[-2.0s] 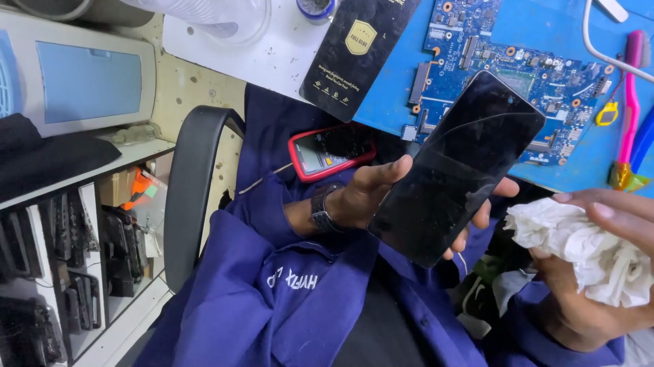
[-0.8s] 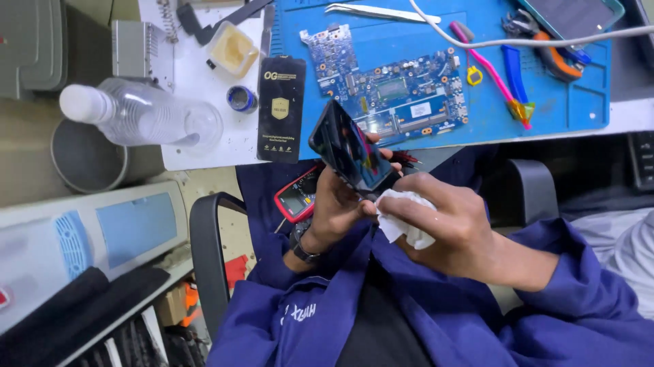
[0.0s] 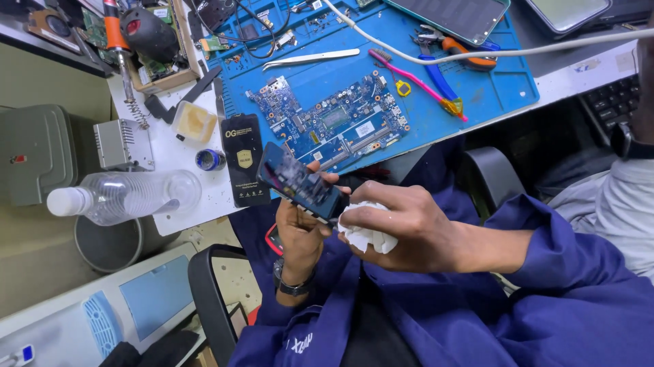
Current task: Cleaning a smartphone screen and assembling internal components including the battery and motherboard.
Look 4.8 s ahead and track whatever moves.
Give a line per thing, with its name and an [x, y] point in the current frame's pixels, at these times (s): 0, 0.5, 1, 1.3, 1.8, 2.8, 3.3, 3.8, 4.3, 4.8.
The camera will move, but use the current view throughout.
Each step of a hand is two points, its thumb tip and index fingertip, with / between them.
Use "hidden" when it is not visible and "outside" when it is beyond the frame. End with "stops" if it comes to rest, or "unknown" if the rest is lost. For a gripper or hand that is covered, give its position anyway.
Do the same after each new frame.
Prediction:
black smartphone screen assembly: [304, 188] [325, 200] [307, 193] [341, 191] [331, 183] [320, 180] [329, 178] [311, 177] [323, 172] [346, 181]
crumpled white tissue: [366, 228] [378, 209] [374, 217] [394, 171] [413, 149] [335, 217] [346, 213] [415, 191] [357, 209] [362, 198]
left hand: [335, 232]/[312, 166] [347, 222]/[313, 181] [316, 214]/[282, 183] [345, 215]/[317, 182] [322, 203]/[312, 167] [295, 191]/[313, 165] [304, 192]/[324, 166] [279, 177]/[322, 156] [298, 180]/[313, 159] [318, 189]/[337, 162]
right hand: [347, 229]/[332, 223] [339, 216]/[346, 209] [340, 227]/[355, 217] [357, 177]/[370, 171] [393, 144]/[402, 129] [331, 227]/[322, 201] [336, 215]/[332, 197] [396, 191]/[385, 184] [361, 209]/[339, 200] [363, 205]/[344, 185]

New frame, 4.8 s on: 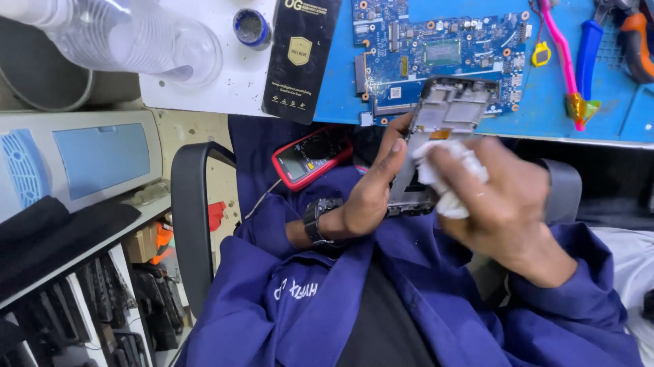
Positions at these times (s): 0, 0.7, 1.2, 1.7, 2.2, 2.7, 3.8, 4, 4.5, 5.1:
black smartphone screen assembly: [434, 145] [448, 153] [449, 151] [460, 144] [462, 150] [468, 142] [435, 158] [451, 158] [457, 160] [443, 146]
crumpled white tissue: [450, 175] [500, 156] [538, 149] [483, 170] [505, 163] [557, 189] [510, 166] [585, 146] [589, 148] [518, 187]
left hand: [399, 141]/[427, 114] [419, 167]/[441, 129] [420, 165]/[438, 125] [434, 167]/[450, 126] [440, 171]/[456, 130] [442, 169]/[466, 123] [444, 203]/[449, 127] [447, 206]/[462, 132] [435, 181]/[467, 144] [434, 185]/[451, 130]
right hand: [443, 184]/[435, 151] [485, 154]/[485, 131] [501, 125]/[519, 115] [463, 169]/[472, 145] [483, 153]/[489, 138] [505, 173]/[533, 146] [484, 164]/[485, 132] [536, 129]/[556, 107] [526, 132]/[548, 117] [466, 168]/[479, 172]

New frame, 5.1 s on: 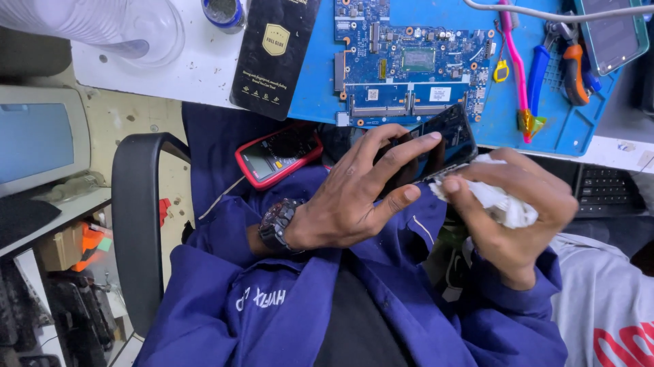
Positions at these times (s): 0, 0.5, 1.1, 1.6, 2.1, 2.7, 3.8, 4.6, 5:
black smartphone screen assembly: [424, 153] [424, 167] [429, 178] [417, 195] [396, 188] [385, 167] [362, 90] [355, 95] [364, 92]
crumpled white tissue: [490, 196] [510, 183] [515, 214] [552, 169] [513, 189] [472, 186] [449, 221] [446, 189] [495, 177]
left hand: [415, 191]/[432, 138] [412, 196]/[437, 153] [416, 218]/[445, 174] [374, 190]/[411, 160] [364, 166]/[421, 163] [356, 134]/[379, 114] [308, 55]/[402, 62] [279, 55]/[381, 36] [306, 70]/[391, 36]
right hand: [444, 175]/[455, 180] [469, 191]/[478, 150] [488, 195]/[471, 189] [528, 161]/[522, 137] [476, 170]/[484, 156] [434, 175]/[448, 162] [422, 226]/[434, 193] [431, 177]/[439, 156] [454, 160]/[499, 155]

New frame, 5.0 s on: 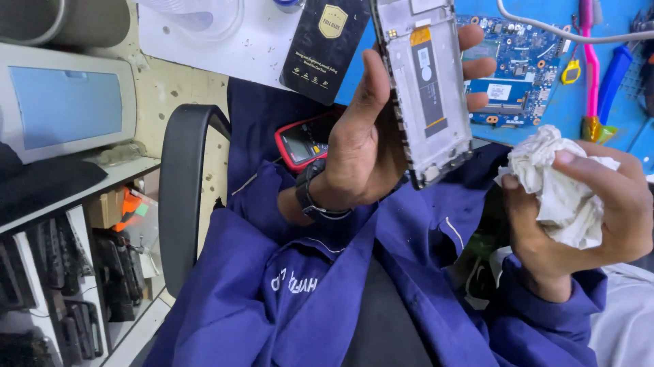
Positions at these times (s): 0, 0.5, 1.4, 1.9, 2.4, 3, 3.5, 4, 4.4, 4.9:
black smartphone screen assembly: [425, 84] [416, 102] [418, 130] [431, 143] [407, 113] [447, 99] [451, 105] [459, 121] [440, 110] [440, 128]
crumpled white tissue: [557, 186] [522, 210] [560, 219] [493, 221] [552, 244] [544, 184] [512, 193] [493, 227] [521, 172] [448, 165]
left hand: [371, 57]/[461, 25] [412, 129]/[438, 40] [399, 200]/[447, 100] [425, 212]/[459, 135] [411, 135]/[417, 79] [409, 141]/[408, 80] [454, 212]/[427, 95] [459, 227]/[432, 98] [380, 94]/[462, 92] [365, 115]/[451, 99]
right hand: [511, 164]/[565, 162] [510, 227]/[513, 183] [530, 225]/[539, 184] [484, 232]/[468, 199] [519, 239]/[552, 200] [504, 164]/[533, 151] [491, 195]/[505, 166] [493, 228]/[481, 204] [492, 184]/[534, 144] [422, 172]/[426, 165]

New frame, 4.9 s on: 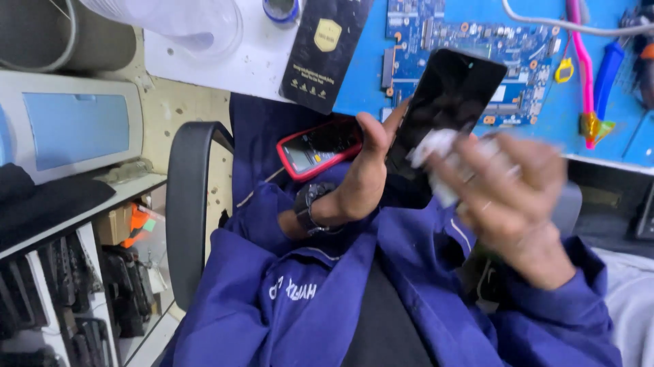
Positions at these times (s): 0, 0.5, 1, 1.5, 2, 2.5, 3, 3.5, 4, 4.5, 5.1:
black smartphone screen assembly: [439, 124] [451, 150] [445, 130] [443, 145] [442, 138] [417, 98] [388, 100] [393, 99] [149, 128] [37, 104] [275, 67]
crumpled white tissue: [450, 161] [466, 146] [436, 169] [467, 141] [472, 132] [428, 185] [491, 225] [512, 207] [489, 174] outside outside
clear plastic bottle with white cap: [174, 20] [174, 20] [174, 20] [174, 20] [174, 20] [174, 20] [174, 20] [174, 20] [174, 20] [174, 20] [310, 182]
left hand: [365, 115]/[449, 95] [381, 124]/[444, 107] [358, 115]/[440, 98] [371, 105]/[450, 99] [373, 105]/[452, 97] [354, 75]/[455, 91] [332, 68]/[434, 79] [340, 69]/[436, 75] [88, 169]/[190, 74] outside [220, 79]/[318, 65]
right hand: [424, 169]/[428, 162] [436, 156]/[431, 146] [430, 174]/[417, 172] [441, 155]/[443, 151] [475, 164]/[464, 150] [457, 212]/[427, 175] [507, 229]/[475, 210] [492, 218]/[503, 190] [485, 205]/[418, 189] [160, 60]/outside [355, 214]/[329, 132]

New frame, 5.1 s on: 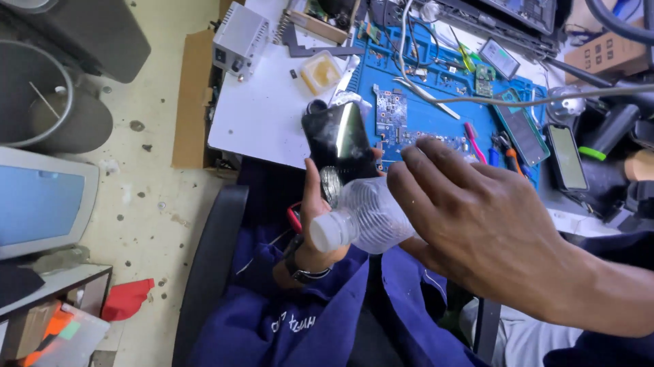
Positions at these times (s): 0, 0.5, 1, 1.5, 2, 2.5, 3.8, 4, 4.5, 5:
black smartphone screen assembly: [342, 155] [342, 172] [365, 184] [371, 187] [369, 183] [367, 189] [369, 181] [383, 187] [389, 180] [413, 197]
crumpled white tissue: [348, 99] [348, 99] [348, 99] [348, 99] [348, 99] [348, 99] [401, 191] [437, 186] [387, 221] [411, 219]
clear plastic bottle with white cap: [383, 214] [488, 154] [485, 171] [489, 168] [493, 162] [403, 158] [257, 86] stops
left hand: [303, 160]/[370, 155] [304, 163]/[358, 147] [329, 168]/[389, 165] [339, 169]/[394, 168] [334, 166]/[391, 163] [338, 170]/[370, 164] [342, 170]/[381, 171] [350, 174]/[405, 180] [358, 178]/[411, 179] [383, 196]/[410, 185]
right hand: [402, 240]/[405, 181] [466, 154]/[486, 138] [493, 160]/[503, 147] [508, 157]/[510, 138] [510, 158]/[522, 128] [390, 214]/[406, 129] [395, 209]/[384, 166] [444, 200]/[442, 159] [403, 228]/[401, 224] [434, 235]/[435, 228]

